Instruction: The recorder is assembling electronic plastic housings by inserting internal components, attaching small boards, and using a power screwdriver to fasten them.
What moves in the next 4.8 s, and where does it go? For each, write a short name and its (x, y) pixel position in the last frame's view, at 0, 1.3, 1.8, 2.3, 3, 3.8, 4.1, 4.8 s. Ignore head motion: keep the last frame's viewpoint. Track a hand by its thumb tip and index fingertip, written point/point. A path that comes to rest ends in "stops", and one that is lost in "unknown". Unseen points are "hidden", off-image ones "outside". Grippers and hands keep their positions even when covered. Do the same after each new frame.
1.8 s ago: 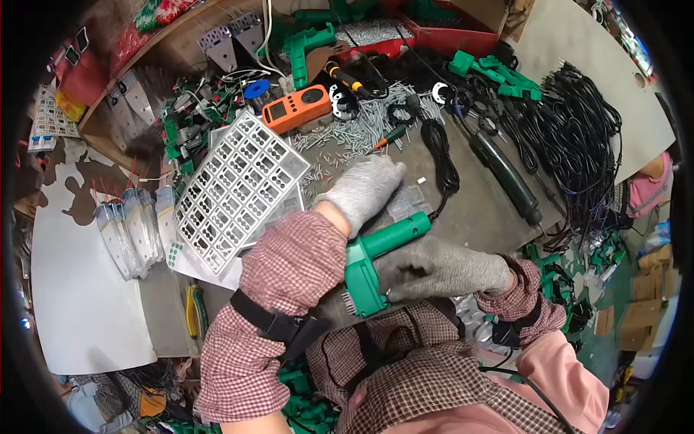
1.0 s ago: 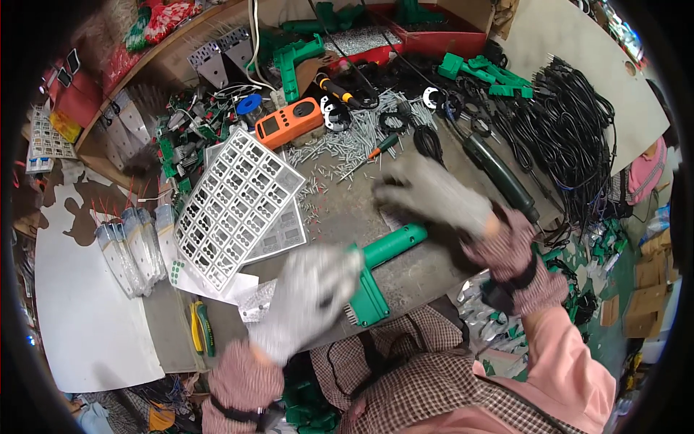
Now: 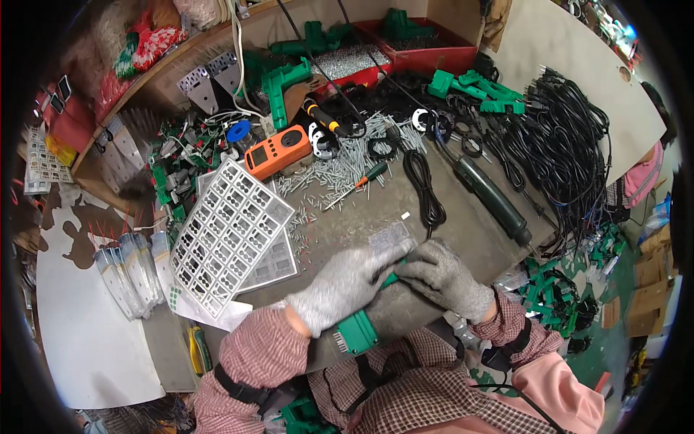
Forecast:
green welding tool with wrapped plate and black cord: (356, 307) (339, 301) (337, 300) (337, 300) (348, 309) (356, 293) (368, 291) (379, 288)
dark green electric screwdriver: (491, 200) (491, 200) (491, 200) (491, 200) (491, 200) (495, 157) (440, 195) (443, 242)
left hand: (396, 272)/(406, 249) (325, 297)/(331, 281) (318, 181)/(326, 171) (317, 202)/(318, 174) (350, 283)/(378, 254) (367, 287)/(355, 272) (367, 296)/(385, 261) (393, 290)/(390, 249)
right hand: (406, 283)/(401, 269) (395, 284)/(383, 257) (367, 198)/(360, 189) (358, 176)/(358, 165) (386, 309)/(374, 304) (494, 173)/(499, 148) (513, 194)/(426, 165) (479, 271)/(420, 248)

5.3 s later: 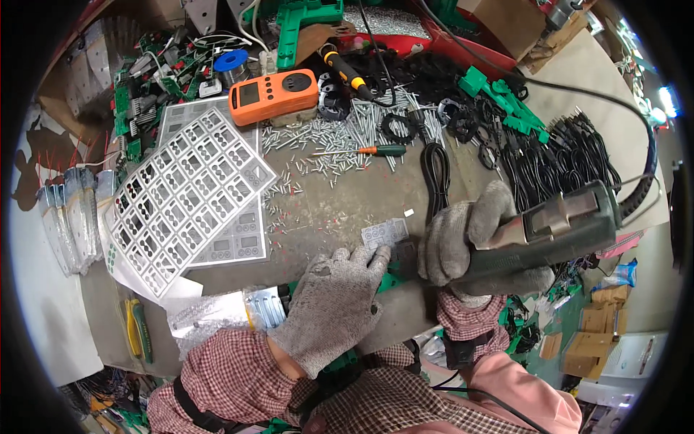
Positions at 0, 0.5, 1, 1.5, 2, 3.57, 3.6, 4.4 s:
green welding tool with wrapped plate and black cord: (352, 293) (337, 297) (333, 276) (339, 273) (332, 280) (310, 329) (314, 334) (313, 300)
dark green electric screwdriver: (515, 241) (497, 228) outside outside outside (361, 294) (350, 313) (446, 236)
left hand: (378, 296)/(383, 251) (376, 296)/(373, 267) (389, 270)/(374, 252) (398, 283)/(389, 253) (394, 279)/(381, 258) (321, 324)/(316, 266) (322, 321)/(316, 265) (285, 336)/(269, 284)
right hand: (534, 304)/(461, 258) (535, 308)/(493, 241) outside outside outside/(330, 428) (322, 308)/(295, 287) (314, 314)/(291, 293) (495, 215)/(477, 194)

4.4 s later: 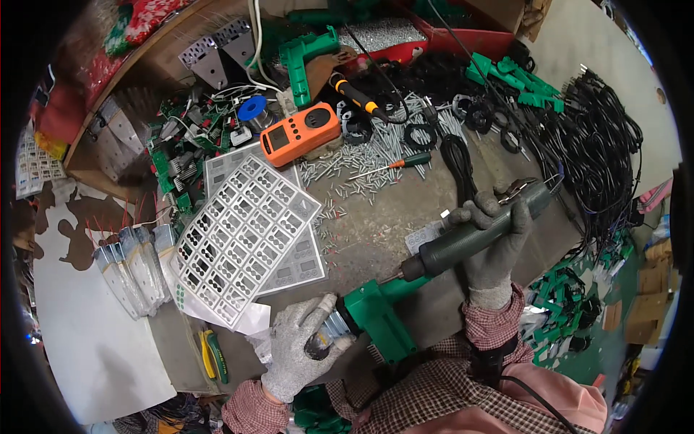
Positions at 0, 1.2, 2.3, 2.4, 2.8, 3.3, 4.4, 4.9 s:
green welding tool with wrapped plate and black cord: (370, 306) (373, 302) (379, 320) (379, 320) (379, 320) (379, 320) (365, 335) (296, 399)
dark green electric screwdriver: (479, 231) (492, 252) (509, 136) (526, 143) (521, 171) stops
white backing sheet with green round stickers: (217, 316) (217, 316) (220, 306) (191, 304) (273, 307) (266, 284) (196, 289) (196, 289)
left hand: (350, 342)/(330, 298) (354, 341)/(328, 315) (202, 297)/(163, 288) (174, 301)/(137, 292) (280, 318)/(264, 288) (271, 301)/(257, 275) (397, 297)/(382, 266) (317, 423)/(315, 421)
right hand: (522, 202)/(502, 186) (548, 220)/(528, 210) (517, 170)/(519, 136) (525, 169)/(524, 141) (294, 330)/(273, 302) (287, 295)/(291, 271) (398, 94)/(397, 86) (369, 374)/(347, 357)

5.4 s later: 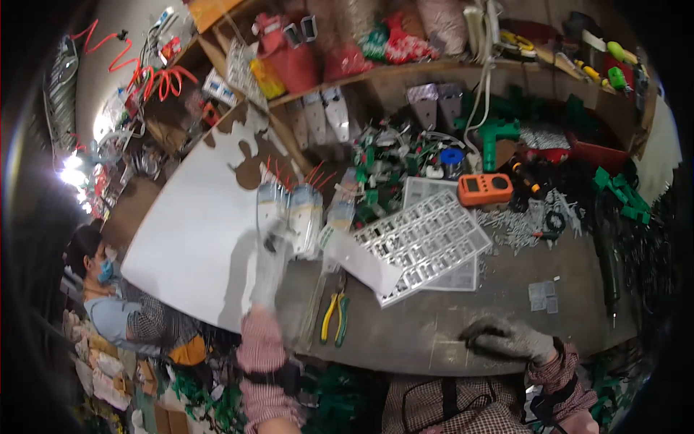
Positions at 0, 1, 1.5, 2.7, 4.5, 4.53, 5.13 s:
bubble-wrapped heating plate with red wires: (271, 217) (441, 341) (448, 335) hidden (428, 333) (434, 332) (449, 335)
green plastic housing half with display window: hidden hidden hidden hidden (551, 255) (549, 277) (536, 326)
black and white ring collar: hidden (554, 215) (538, 322) hidden (484, 340) (489, 338) (492, 337)
left hand: (268, 262)/(258, 255) (503, 349)/(508, 322) (512, 333)/(517, 320) (482, 368)/(500, 345) (493, 362)/(501, 322) (493, 364)/(503, 323) (570, 258)/(577, 214)
right hand: (472, 346)/(460, 342) (554, 228)/(552, 221) (535, 313)/(534, 298) (486, 112)/(485, 103) (564, 262)/(565, 251) (556, 280)/(555, 270) (608, 193)/(606, 194)

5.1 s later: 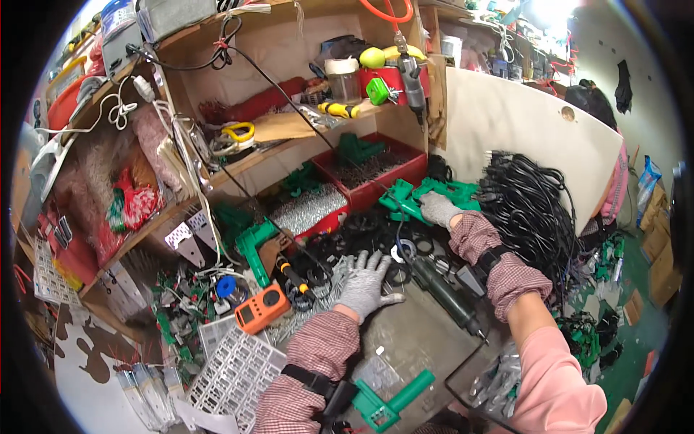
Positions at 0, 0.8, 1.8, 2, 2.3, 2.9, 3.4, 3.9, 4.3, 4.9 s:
green plastic housing half with display window: (386, 404) (386, 404) (386, 404) (386, 404) (386, 404) (386, 404) (385, 408) (386, 408) (378, 409) (363, 416)
green plastic housing half with ribbed interior: (408, 201) (368, 231) (375, 231) stops
left hand: (401, 301)/(387, 256) (342, 286)/(346, 268) (347, 295)/(351, 279) (351, 352)/(353, 337) (347, 358)/(346, 341) (341, 351)/(340, 336) (385, 377)/(384, 365) (391, 402)/(394, 383) (378, 417)/(382, 377) outside/(338, 416)
right hand: (420, 203)/(420, 203) (388, 226)/(380, 210) (376, 309)/(377, 303) (356, 293)/(356, 290) (350, 288)/(348, 279) (402, 337)/(397, 329) (417, 404)/(402, 401) (413, 406)/(401, 406) (402, 411)/(389, 400) (388, 424)/(381, 404)

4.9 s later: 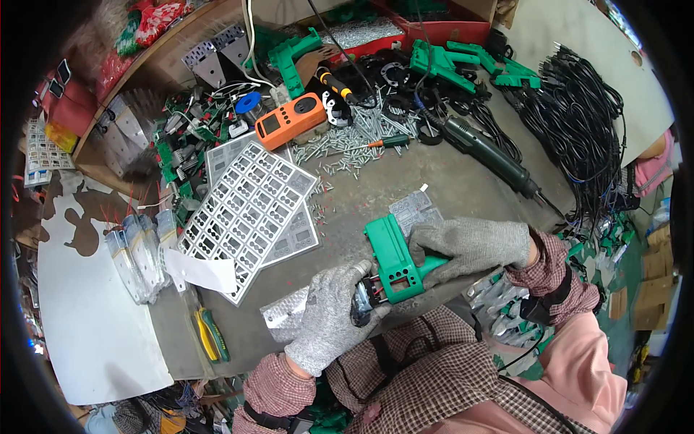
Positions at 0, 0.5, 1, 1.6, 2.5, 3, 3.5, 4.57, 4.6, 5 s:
dark green electric screwdriver: (488, 155) (484, 150) (501, 182) (482, 201) (490, 211) (490, 209) (494, 149) (514, 150) stops
bubble-wrapped heating plate with red wires: (304, 310) (298, 306) (300, 304) (302, 303) (300, 304) (306, 299) (317, 305) stops
green plastic housing half with display window: (401, 267) (389, 256) (385, 259) (383, 257) (380, 250) (383, 245) (379, 290) stops
black and white ring collar: (363, 301) (358, 293) (356, 292) (356, 293) (349, 277) (357, 273) (350, 286) stops
small circuit board with heat sink: hidden hidden hidden hidden hidden hidden hidden (326, 195) (315, 204) (405, 207)
left hand: (385, 312)/(367, 265) (380, 303)/(356, 260) (376, 304)/(352, 260) (377, 306)/(355, 264) (347, 309)/(362, 286) (357, 307)/(368, 276) (254, 166)/(247, 160) (336, 209)/(283, 150) (349, 221)/(295, 152) (372, 242)/(350, 166)
right hand: (429, 284)/(422, 256) (487, 168)/(501, 140) (544, 160)/(505, 135) (519, 182)/(498, 171) (532, 189)/(509, 179) (520, 190)/(497, 178) (494, 167)/(487, 136) (331, 211)/(312, 152) (332, 211)/(312, 153) (407, 197)/(381, 207)

